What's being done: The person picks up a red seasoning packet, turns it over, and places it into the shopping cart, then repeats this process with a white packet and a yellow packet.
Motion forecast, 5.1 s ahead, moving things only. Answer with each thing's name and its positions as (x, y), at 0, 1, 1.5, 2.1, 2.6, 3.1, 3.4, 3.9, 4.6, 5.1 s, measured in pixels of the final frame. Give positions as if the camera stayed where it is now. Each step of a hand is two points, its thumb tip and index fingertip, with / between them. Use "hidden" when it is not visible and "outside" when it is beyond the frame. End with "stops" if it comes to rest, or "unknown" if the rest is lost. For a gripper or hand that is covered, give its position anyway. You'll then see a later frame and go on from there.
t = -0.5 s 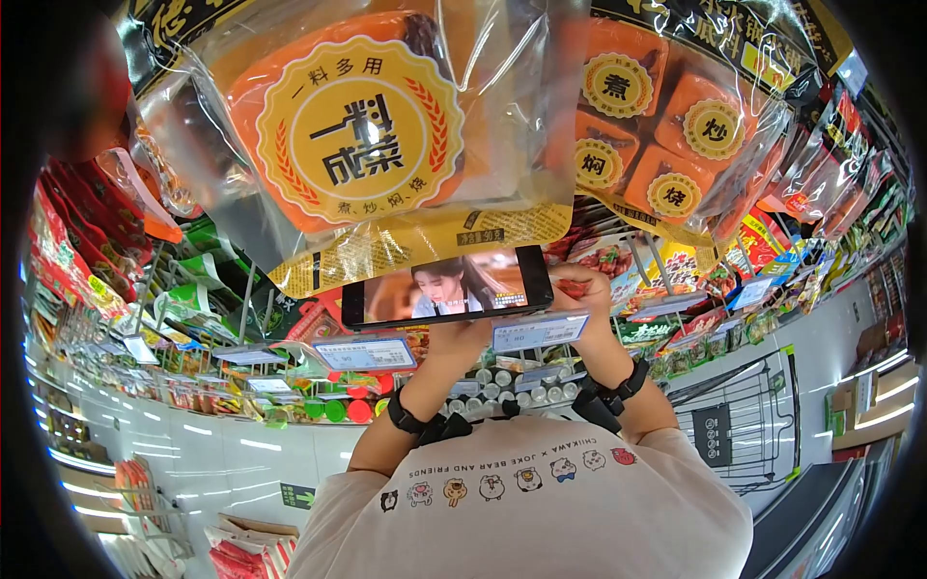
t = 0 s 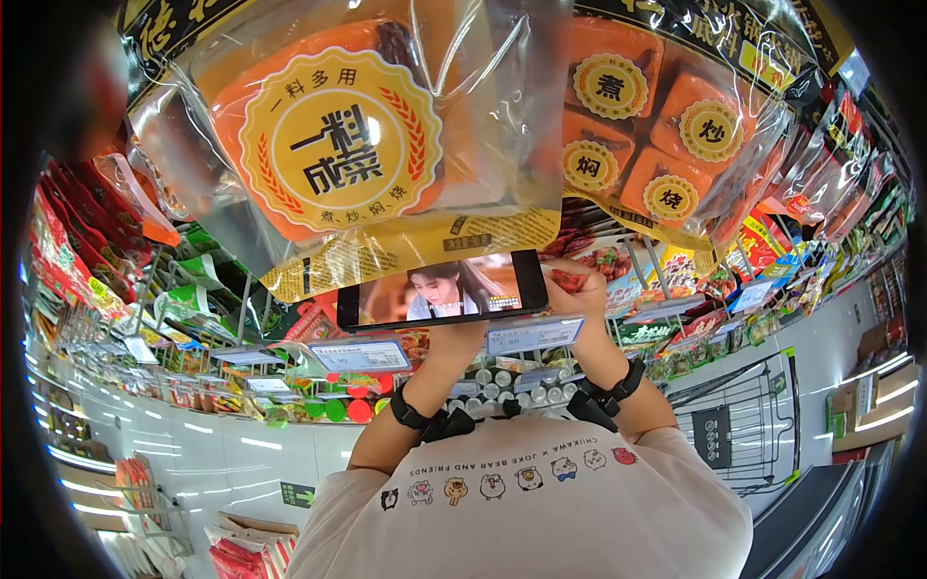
left hand: (475, 307)/(463, 276) (487, 291)/(486, 279) (476, 311)/(471, 294) (476, 319)/(481, 308) (489, 312)/(488, 302) (491, 311)/(487, 298) (494, 314)/(492, 301) (490, 335)/(484, 304) (494, 383)/(503, 360) outside
right hand: (533, 276)/(530, 270) (534, 272)/(540, 267) (556, 285)/(578, 258) (549, 302)/(549, 278) (546, 298)/(548, 262) (546, 291)/(545, 255) (545, 298)/(546, 257) (543, 331)/(545, 310) (552, 358)/(560, 331) outside/(567, 573)

